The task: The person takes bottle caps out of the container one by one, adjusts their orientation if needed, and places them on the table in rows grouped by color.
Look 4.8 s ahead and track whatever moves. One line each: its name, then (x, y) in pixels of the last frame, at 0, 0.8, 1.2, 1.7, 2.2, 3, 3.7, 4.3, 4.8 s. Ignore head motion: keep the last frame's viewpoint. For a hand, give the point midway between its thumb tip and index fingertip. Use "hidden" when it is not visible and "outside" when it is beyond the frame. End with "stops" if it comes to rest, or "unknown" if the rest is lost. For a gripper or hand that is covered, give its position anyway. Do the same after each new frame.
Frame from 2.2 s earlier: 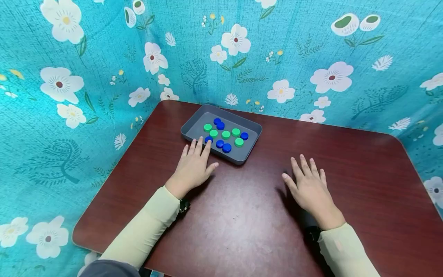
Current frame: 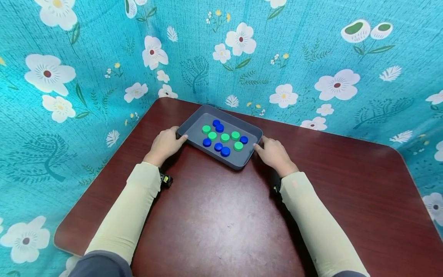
gray rectangular tray: (220, 137) (233, 145) (241, 150) (249, 154) (254, 157) stops
green bottle cap: (238, 145) (253, 153) (263, 157) (271, 161) (277, 163) stops
green bottle cap: (235, 135) (248, 142) (256, 146) (264, 150) (269, 151) stops
green bottle cap: (225, 137) (238, 145) (247, 150) (255, 154) (259, 157) stops
left hand: (187, 132) (201, 141) (213, 147) (222, 153) (227, 158) (226, 158) (227, 147) (230, 130) (228, 128)
right hand: (261, 141) (277, 145) (287, 149) (295, 154) (301, 155) stops

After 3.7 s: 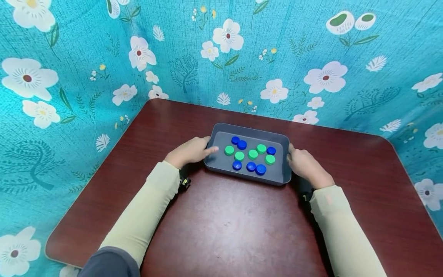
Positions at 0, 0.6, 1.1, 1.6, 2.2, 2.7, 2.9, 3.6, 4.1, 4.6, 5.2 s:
green bottle cap: (270, 159) (270, 160) (270, 160) (270, 160) (270, 160) (270, 160) (270, 160) (270, 159) (270, 159) (270, 158) (262, 154)
left hand: (220, 145) (222, 128) stops
right hand: (293, 149) (293, 150) (293, 151) (292, 150) (290, 144) (274, 153) (273, 155) (271, 159) (271, 159) (271, 159) (263, 154)

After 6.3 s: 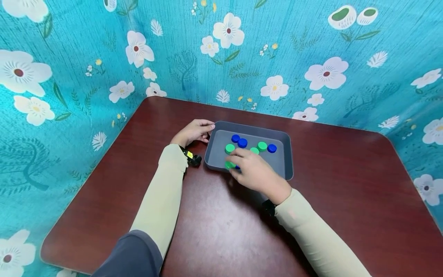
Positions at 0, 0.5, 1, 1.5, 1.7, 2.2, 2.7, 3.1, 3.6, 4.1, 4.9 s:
green bottle cap: (230, 165) (217, 173) (212, 176) (208, 178) (206, 180) stops
right hand: (230, 165) (217, 174) (213, 178) (209, 180) (209, 181) (207, 181) (207, 182) (208, 182) (209, 181) (211, 170) (253, 145)

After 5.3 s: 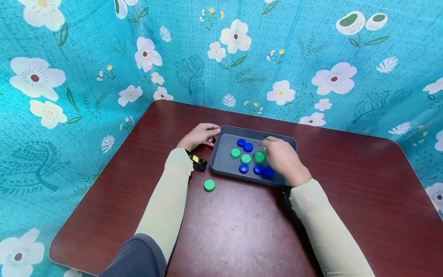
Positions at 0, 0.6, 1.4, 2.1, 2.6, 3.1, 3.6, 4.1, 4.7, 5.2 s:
green bottle cap: hidden (266, 151) (266, 153) (267, 153) (268, 151) (265, 151) (258, 156) (244, 165) (235, 172) (228, 179)
right hand: (267, 148) (267, 149) (268, 152) (271, 151) (272, 150) (267, 149) (257, 157) (244, 165) (236, 175) (228, 180)

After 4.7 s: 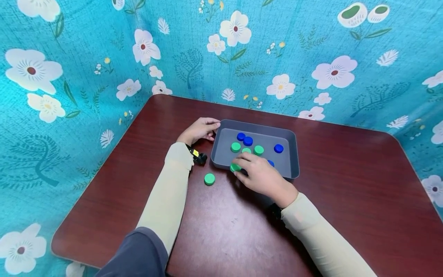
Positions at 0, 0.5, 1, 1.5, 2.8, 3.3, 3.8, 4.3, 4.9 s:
green bottle cap: (235, 167) (228, 174) (225, 177) (224, 180) stops
right hand: (236, 170) (229, 175) (226, 179) (226, 181) (225, 183) (224, 184) (228, 176) (245, 158) (255, 152)

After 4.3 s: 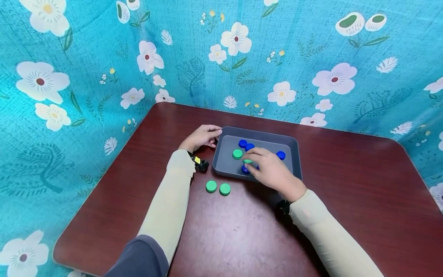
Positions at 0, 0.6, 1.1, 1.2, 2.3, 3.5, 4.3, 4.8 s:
green bottle cap: (260, 157) (260, 157) (260, 157) (260, 157) (261, 162) (263, 161) (251, 170) (241, 181)
right hand: (247, 164) (256, 158) (259, 158) (258, 159) (263, 159) (261, 158) (248, 171) (240, 182)

